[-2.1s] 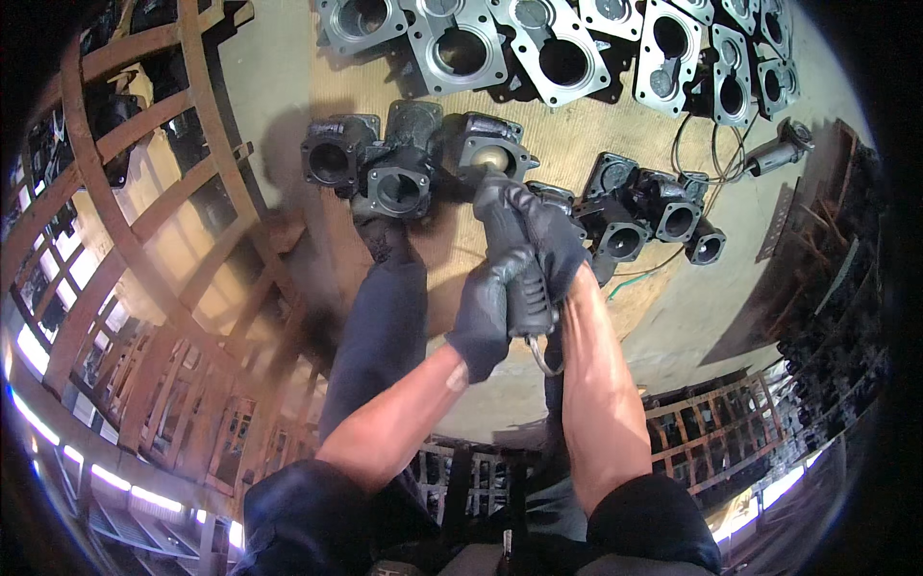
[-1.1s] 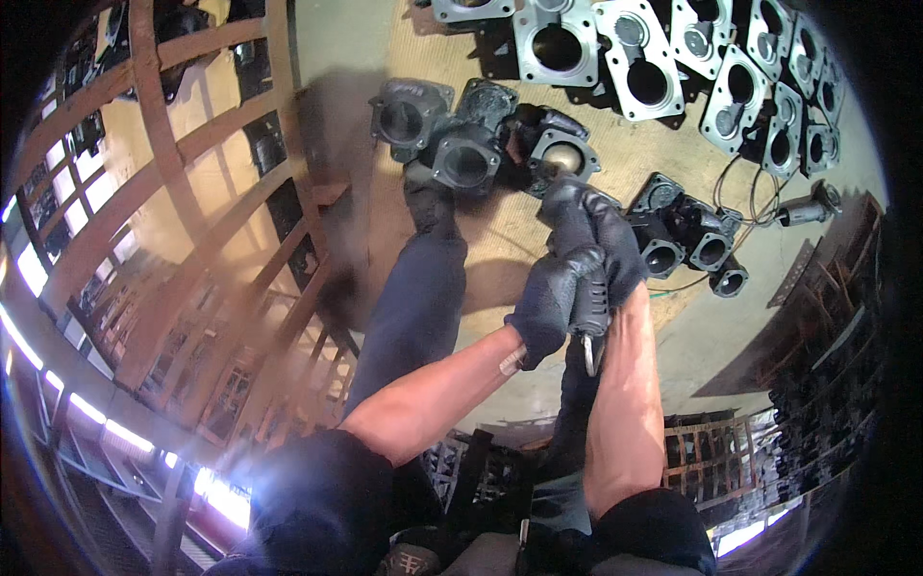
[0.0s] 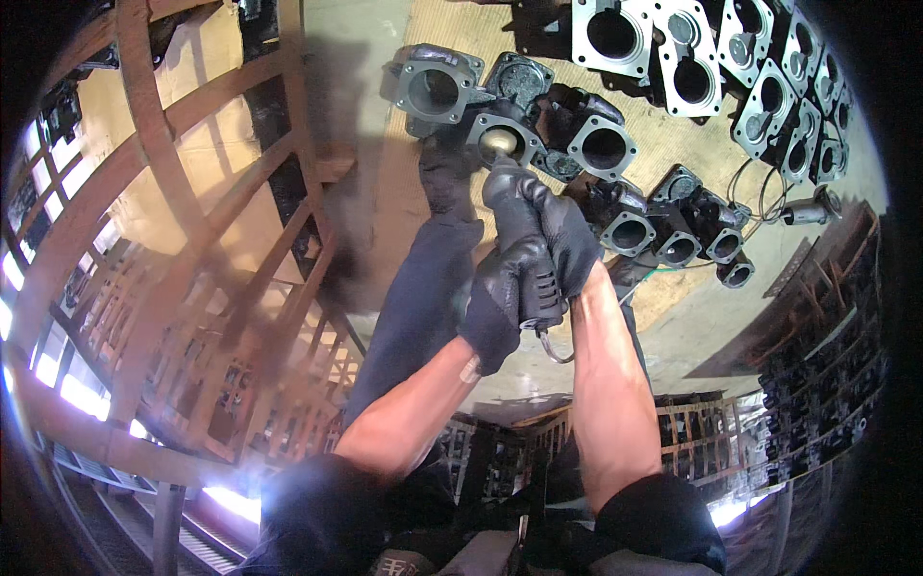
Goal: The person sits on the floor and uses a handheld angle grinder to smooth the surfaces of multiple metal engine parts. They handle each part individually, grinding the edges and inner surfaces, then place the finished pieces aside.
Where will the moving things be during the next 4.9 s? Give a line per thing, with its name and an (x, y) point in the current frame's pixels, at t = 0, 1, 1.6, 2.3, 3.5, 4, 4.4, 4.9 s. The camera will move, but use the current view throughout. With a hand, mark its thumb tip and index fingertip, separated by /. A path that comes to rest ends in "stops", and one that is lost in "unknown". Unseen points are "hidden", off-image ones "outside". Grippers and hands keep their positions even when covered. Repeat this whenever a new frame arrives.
straight die grinder with small brush: (525, 245) (528, 251) (460, 197) (379, 186) (729, 522) (766, 458) (758, 382) (746, 296)
left hand: (530, 254)/(537, 248) (540, 277)/(547, 267) (468, 197)/(476, 201) (383, 220)/(392, 215) (489, 424)/(481, 403) (495, 394)/(477, 377) (713, 289)/(725, 269) (689, 240)/(708, 226)
right hand: (520, 198)/(518, 201) (542, 187)/(514, 193) (456, 127)/(448, 140) (325, 118)/(325, 130) (710, 519)/(723, 505) (758, 464)/(767, 459) (751, 375)/(758, 368) (745, 287)/(747, 293)

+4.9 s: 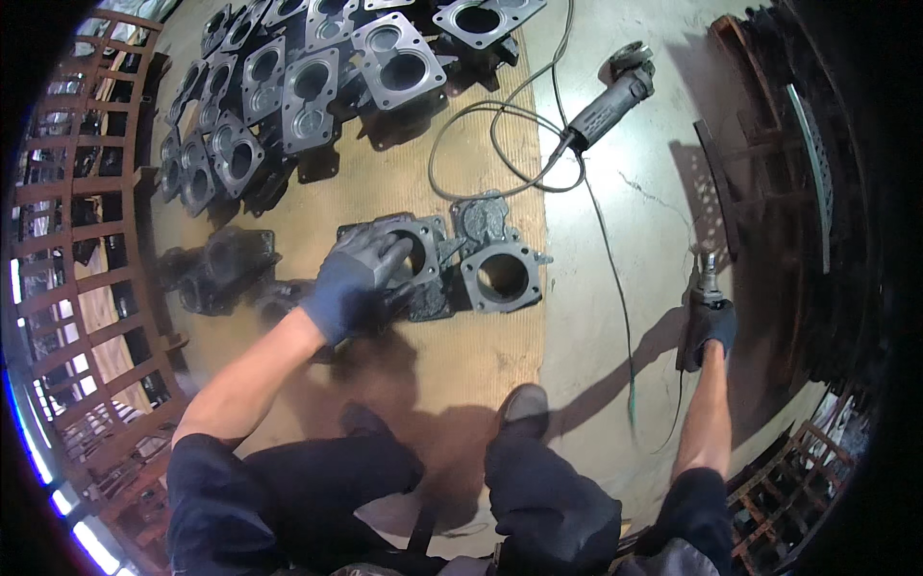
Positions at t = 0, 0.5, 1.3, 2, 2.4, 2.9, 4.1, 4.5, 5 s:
angle grinder with wire cup brush: (609, 104) (606, 102) (669, 100) stops
flanged cast metal housing: (498, 264) (498, 264) (499, 268) (552, 265) (505, 200) (495, 199) stops
flanged cast metal housing: (410, 265) (406, 266) (416, 271) (416, 271) (416, 271) (411, 263) (473, 360) stops
flanged cast metal housing: (344, 282) (344, 282) (344, 282) (344, 282) (344, 282) (344, 282) (344, 282) (345, 308) (371, 293)
left hand: (404, 284)/(408, 246) (406, 291)/(405, 276) (539, 285)/(547, 260) (545, 179)/(547, 181) (472, 176)/(453, 151) (431, 270)/(409, 228) (428, 330)/(436, 320) (381, 347)/(363, 311) (379, 268)/(364, 260)
right hand: (703, 302)/(714, 306) (536, 159)/(544, 154) (545, 294)/(555, 271) (568, 263)/(571, 262) (517, 164)/(540, 193) (533, 171)/(537, 183) (491, 336)/(506, 296) (513, 317)/(524, 289) (472, 323)/(478, 277)

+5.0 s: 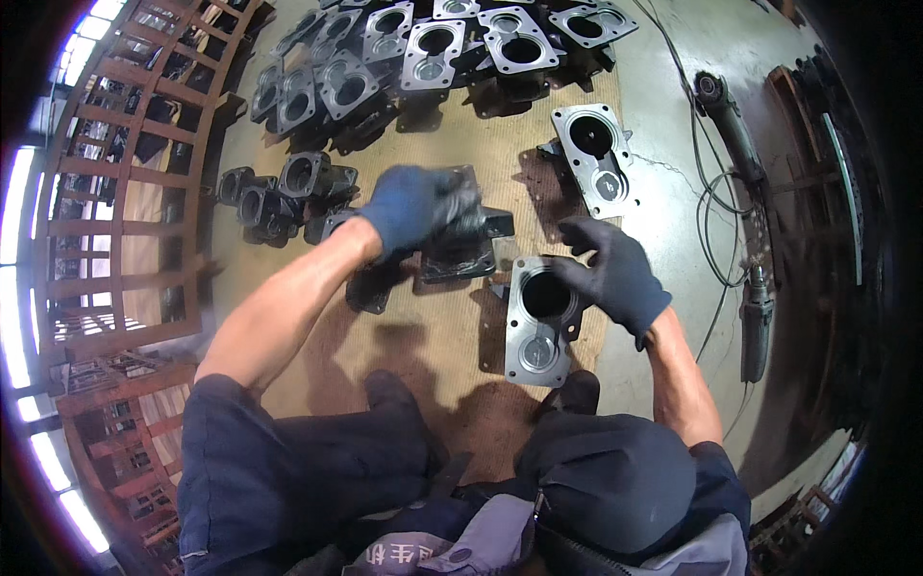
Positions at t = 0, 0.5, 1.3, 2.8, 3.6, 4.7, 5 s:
flanged cast metal housing: (456, 228) (460, 196) (466, 186) (451, 182) stops
flanged cast metal housing: (358, 259) (358, 259) (358, 259) (388, 291) (346, 325) (360, 288) (360, 288)
left hand: (475, 197)/(455, 196) (463, 160)/(441, 140) (459, 147)/(451, 151) (377, 268)/(396, 260) (354, 312)/(350, 298) (321, 270)/(327, 260) (326, 246)/(330, 244)
right hand: (560, 263)/(567, 226) (506, 210)/(511, 176) (482, 131)/(503, 130) (393, 266)/(415, 268) (344, 305)/(351, 262) (302, 197)/(303, 188) (325, 198)/(329, 193)

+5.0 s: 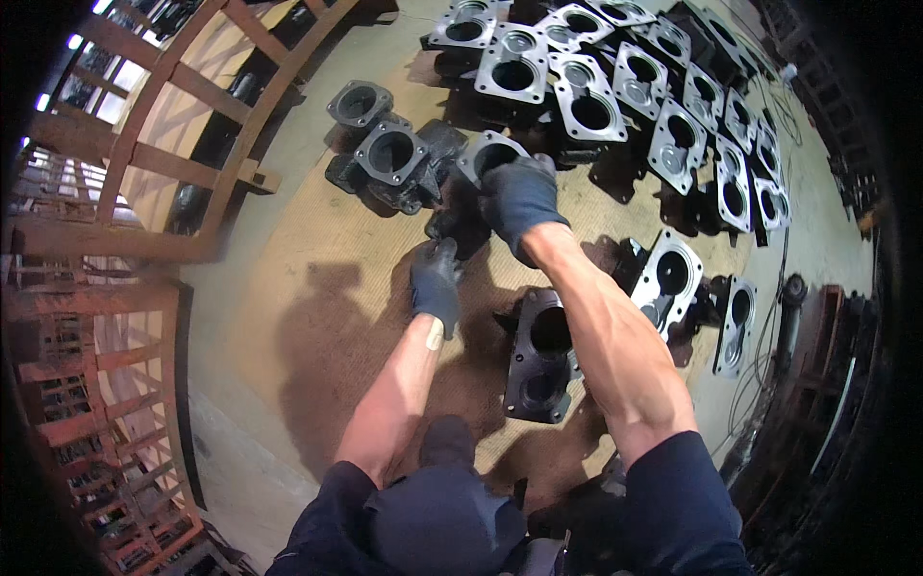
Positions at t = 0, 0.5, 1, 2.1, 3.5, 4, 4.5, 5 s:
flanged cast metal housing: (480, 184) (513, 205) (505, 179) (503, 213) stops
flanged cast metal housing: (398, 163) (398, 163) (398, 163) (391, 206) (389, 279) (371, 290) stops
flanged cast metal housing: (358, 115) (358, 115) (358, 115) (358, 115) (358, 115) (358, 115) (357, 129) (326, 214)
left hand: (447, 247)/(445, 242) (491, 242)/(487, 240) (495, 206)/(488, 200) (407, 212)/(396, 211) (378, 281)/(365, 249) (352, 262)/(340, 231) (383, 129)/(375, 120) (305, 168)/(302, 181)
right hand: (487, 200)/(492, 196) (522, 213)/(529, 195) (565, 203)/(574, 207) (611, 245)/(615, 237) (612, 230)/(616, 214) (562, 191)/(570, 175) (514, 222)/(529, 175) (526, 222)/(534, 190)

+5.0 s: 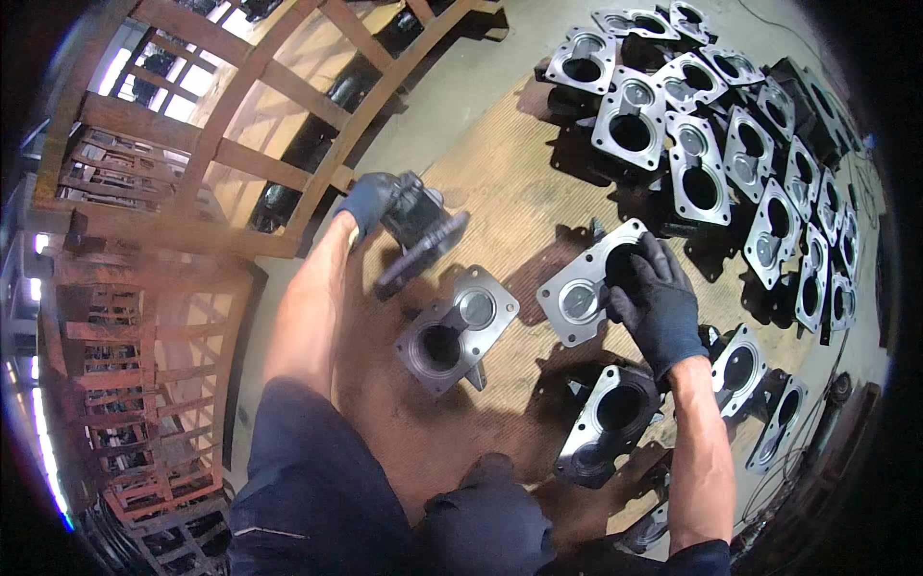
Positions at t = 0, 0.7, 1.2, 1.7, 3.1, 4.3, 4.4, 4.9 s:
angle grinder with wire cup brush: (831, 415) (831, 415) (831, 415) (831, 415) (829, 416) hidden hidden (788, 538)
flanged cast metal housing: (418, 230) (407, 218) (374, 254) (452, 199) (508, 210) stops
left hand: (403, 182)/(398, 193) (410, 203)/(389, 209) (373, 259)/(351, 257) (438, 167)/(427, 169) (732, 468)/(758, 440) (740, 563)/(762, 519) (735, 575)/(762, 533) outside/(726, 568)
right hand: (620, 292)/(634, 259) (622, 293)/(635, 262) (627, 293)/(639, 259) (757, 316)/(772, 288) (813, 427)/(823, 427) (790, 525)/(793, 518) (779, 541)/(783, 531) (769, 550)/(766, 530)

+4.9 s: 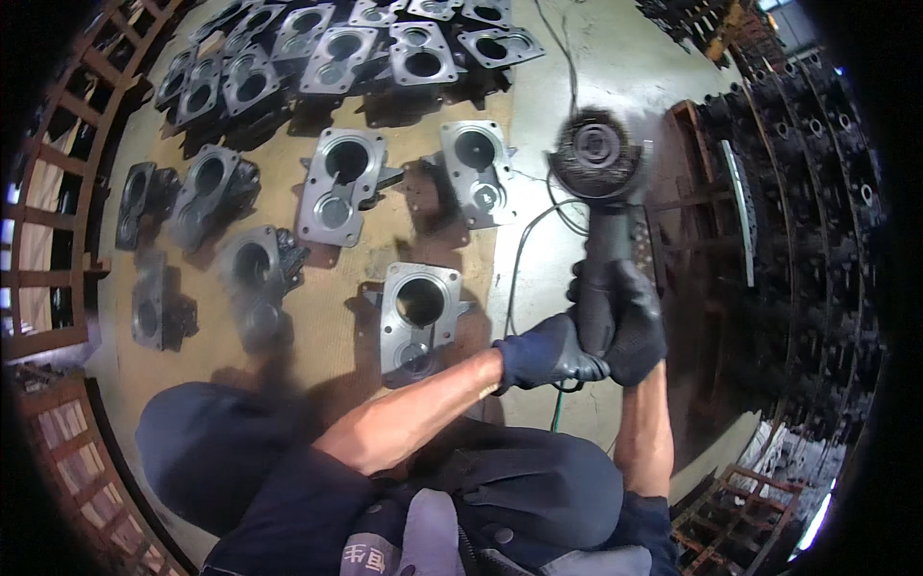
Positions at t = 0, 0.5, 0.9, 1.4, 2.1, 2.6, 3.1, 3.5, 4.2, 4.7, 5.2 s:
angle grinder with wire cup brush: (603, 230) (589, 246) (584, 256) (578, 264) (573, 271) (561, 267) (540, 268) (539, 268) (525, 234) (527, 238) (523, 226)
left hand: (598, 368)/(604, 339) (589, 361)/(581, 334) (600, 354)/(593, 328) (605, 357)/(597, 325) (608, 358)/(613, 347) (604, 345)/(608, 322) (596, 340)/(604, 316) (596, 336)/(601, 311) (587, 309)/(592, 288) (586, 316)/(590, 294) (576, 296)/(582, 276)
right hand: (614, 272)/(588, 261) (623, 248)/(583, 241) (593, 254)/(580, 248) (573, 262)/(580, 253) (564, 291)/(573, 277) (549, 284)/(568, 260) (535, 291)/(554, 262) (535, 290)/(552, 263) (519, 258)/(538, 232) (525, 262)/(541, 238) (516, 248)/(532, 225)

